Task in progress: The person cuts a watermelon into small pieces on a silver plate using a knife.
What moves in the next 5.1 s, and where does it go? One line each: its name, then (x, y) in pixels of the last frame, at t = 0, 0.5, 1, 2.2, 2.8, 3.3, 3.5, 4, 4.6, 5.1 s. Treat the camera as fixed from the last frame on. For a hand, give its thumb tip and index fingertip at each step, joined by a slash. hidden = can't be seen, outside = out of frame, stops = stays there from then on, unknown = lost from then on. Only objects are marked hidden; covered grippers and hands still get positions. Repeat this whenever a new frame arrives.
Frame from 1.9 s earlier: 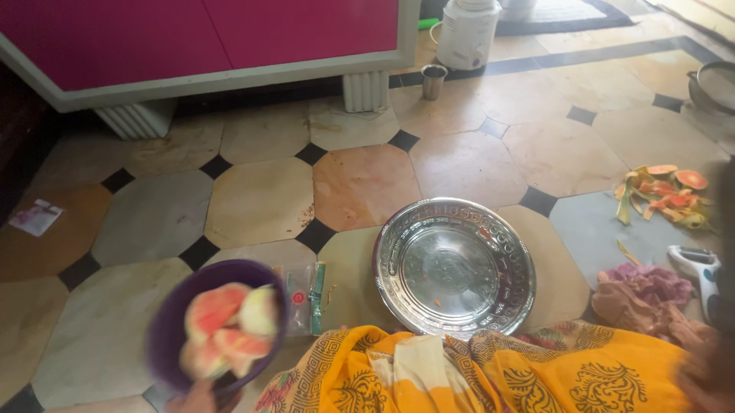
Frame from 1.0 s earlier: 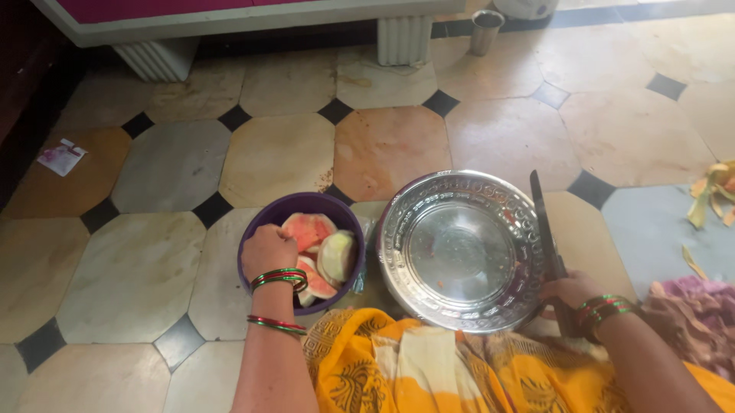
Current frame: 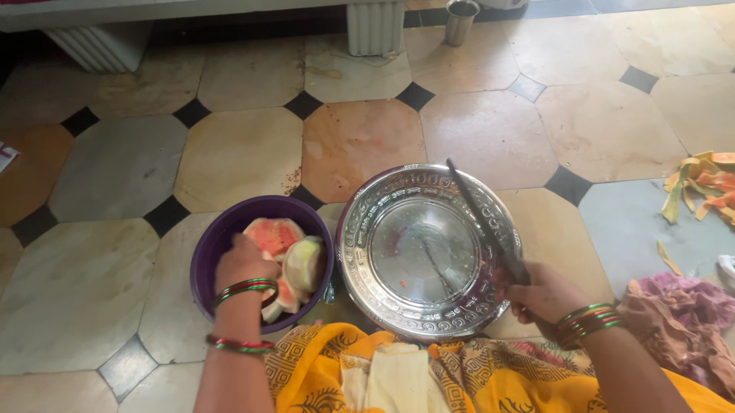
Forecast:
kitchen knife with dark handle: (494, 237) (485, 245) (474, 252) (465, 268) (446, 275) (440, 274) (441, 276) (435, 282) (443, 287) (424, 273)
small watermelon wedge: (260, 279) (402, 248) (395, 242) (401, 236) (397, 238) (395, 240) (396, 240) (397, 242) (397, 240) (391, 239)
left hand: (274, 268)/(247, 246) (397, 244)/(391, 237) (387, 259)/(379, 239) (388, 253)/(388, 235) (397, 261)/(401, 240) (398, 267)/(408, 241) (398, 269)/(408, 245) (400, 267)/(407, 246) (406, 272)/(406, 240) (386, 260)/(389, 253)
right hand: (502, 292)/(495, 284) (503, 286)/(499, 281) (493, 284)/(491, 267) (484, 317)/(491, 278) (466, 323)/(463, 274) (460, 324)/(457, 275) (462, 324)/(458, 276) (454, 328)/(447, 287) (472, 337)/(461, 297) (447, 323)/(441, 275)

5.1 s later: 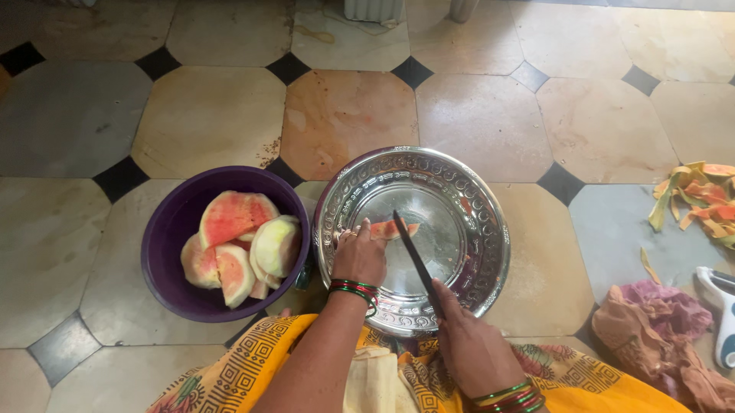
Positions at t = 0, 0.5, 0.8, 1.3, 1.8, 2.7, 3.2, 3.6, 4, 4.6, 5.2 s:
kitchen knife with dark handle: (421, 271) (419, 271) (418, 272) (424, 283) (426, 264) (419, 276) (418, 286) (432, 278) (409, 283) (412, 285) (427, 264)
left hand: (378, 252)/(381, 244) (382, 263)/(388, 244) (397, 276)/(390, 236) (399, 279)/(389, 234) (388, 273)/(385, 238) (378, 247)/(375, 236) (380, 246)/(375, 237) (375, 246)/(370, 235) (373, 239)/(369, 238) (374, 240)/(368, 243) (366, 226)/(366, 209)
right hand: (443, 326)/(440, 274) (440, 324)/(434, 279) (440, 327)/(433, 279) (447, 349)/(444, 295) (443, 319)/(442, 270) (436, 324)/(439, 283) (441, 357)/(442, 300) (453, 343)/(456, 290) (430, 335)/(427, 285) (438, 346)/(436, 298) (449, 322)/(445, 276)

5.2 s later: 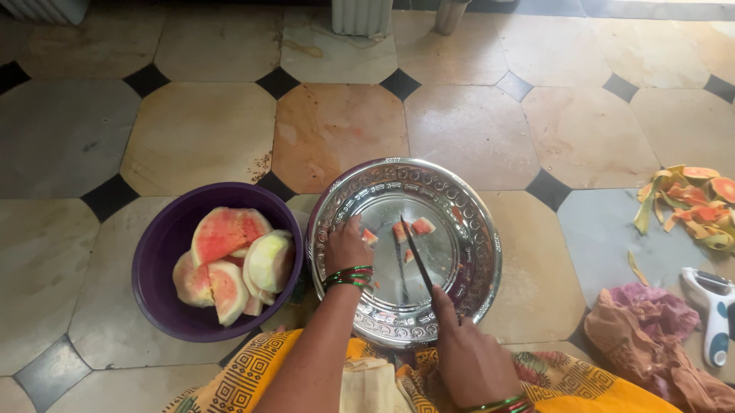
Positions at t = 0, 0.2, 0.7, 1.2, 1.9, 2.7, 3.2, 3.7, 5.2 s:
kitchen knife with dark handle: (424, 273) (394, 291) (474, 242) (472, 264) (461, 268) (468, 272) (474, 269) (458, 256) (408, 273)
large half-round watermelon slice: (226, 232) (226, 232) (226, 232) (226, 232) (240, 242) (390, 319) (403, 272) (385, 264) (373, 260)
left hand: (361, 236)/(361, 219) (353, 232)/(357, 218) (192, 238)/(187, 233) (232, 250)/(192, 225) (234, 233)/(223, 240) (357, 278)/(353, 285) (393, 283)/(380, 285) (386, 308)/(367, 288) (390, 296)/(388, 272)
right hand: (448, 331)/(442, 285) (419, 335)/(411, 293) (484, 261)/(486, 242) (478, 286)/(479, 260) (469, 288)/(470, 267) (473, 297)/(474, 270) (484, 308)/(476, 268) (483, 308)/(469, 268) (435, 326)/(427, 277)

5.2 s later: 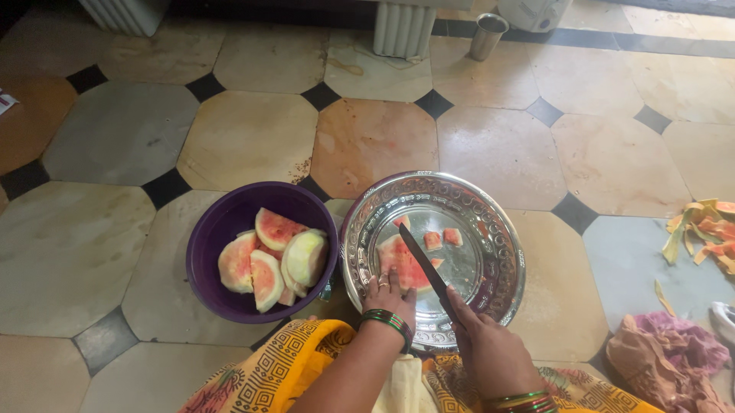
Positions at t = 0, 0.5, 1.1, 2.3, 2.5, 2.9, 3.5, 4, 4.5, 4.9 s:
kitchen knife with dark handle: (434, 279) (427, 289) (440, 307) (525, 295) (518, 294) (517, 293) (457, 300) (456, 315) (457, 304) (490, 287)
large half-round watermelon slice: (403, 263) (405, 263) (401, 259) (395, 257) (395, 254) (394, 254) (386, 247) (370, 246) (385, 243) (401, 248)
narrow red watermelon strip: hidden hidden hidden (418, 249) (418, 249) (418, 249) (414, 250) (401, 251) (405, 263) (414, 266)
left hand: (412, 303)/(412, 280) (430, 333)/(409, 284) (430, 334)/(406, 282) (418, 323)/(403, 283) (418, 323)/(404, 281) (419, 326)/(415, 272) (404, 307)/(397, 282) (431, 299)/(413, 260) (403, 292)/(402, 287) (394, 289)/(395, 288)
right hand: (458, 331)/(452, 284) (450, 345)/(439, 295) (460, 386)/(458, 320) (554, 321)/(535, 318) (544, 316)/(524, 319) (538, 315)/(524, 311) (477, 347)/(480, 306) (473, 354)/(474, 317) (479, 353)/(479, 306) (508, 333)/(517, 294)

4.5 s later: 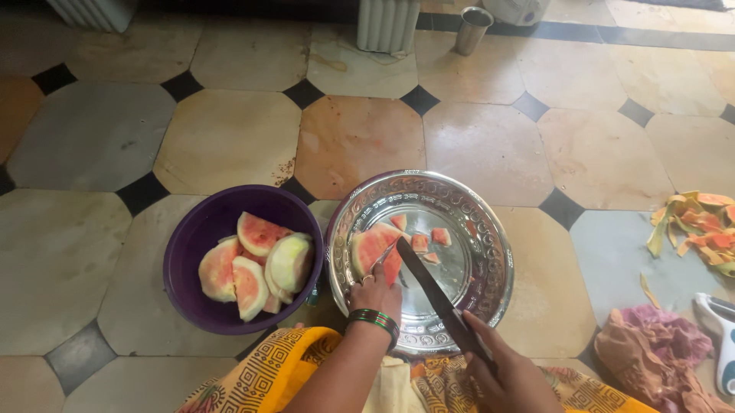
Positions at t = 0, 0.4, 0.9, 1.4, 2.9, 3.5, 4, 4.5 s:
kitchen knife with dark handle: (444, 307) (478, 290) (486, 298) (495, 293) (490, 272) (484, 246) (473, 230) (452, 227)
large half-round watermelon slice: (371, 245) (387, 251) (384, 249) (387, 250) (387, 244) (387, 244) (387, 244) (413, 225)
left hand: (391, 295)/(389, 290) (381, 292)/(382, 292) (382, 281)/(383, 279) (377, 289)/(377, 286) (374, 292)/(376, 283) (375, 283)/(376, 285) stops
right hand: (468, 356)/(467, 308) (496, 336)/(505, 295) (523, 331)/(509, 293) (539, 324)/(520, 289) (540, 290)/(526, 272) (536, 240)/(514, 231) (529, 219)/(490, 221) (497, 236)/(478, 224)

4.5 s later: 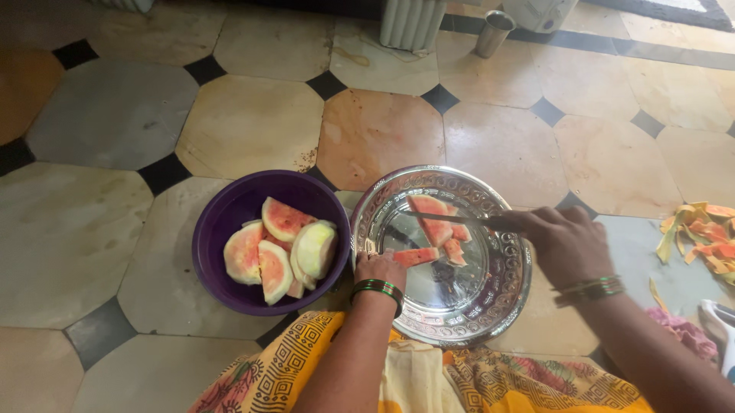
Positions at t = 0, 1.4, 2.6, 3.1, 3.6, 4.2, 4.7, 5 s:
kitchen knife with dark handle: (478, 220) (491, 261) (518, 246) (490, 295) (480, 288) stops
large half-round watermelon slice: (432, 218) (417, 220) (391, 227) stops
narrow red watermelon strip: (413, 257) (422, 270) (419, 257) (422, 254) (412, 246) (420, 244) stops
left hand: (393, 269)/(392, 272) (399, 279)/(399, 273) (402, 273)/(399, 274) (412, 268)/(403, 266) (407, 271)/(408, 262) (400, 278)/(407, 265) (400, 255)/(398, 248) (400, 249)/(395, 243)
right hand: (522, 230)/(503, 218) (550, 295)/(522, 265) (553, 285)/(556, 263) (512, 341)/(526, 315) (500, 328)/(510, 293) stops

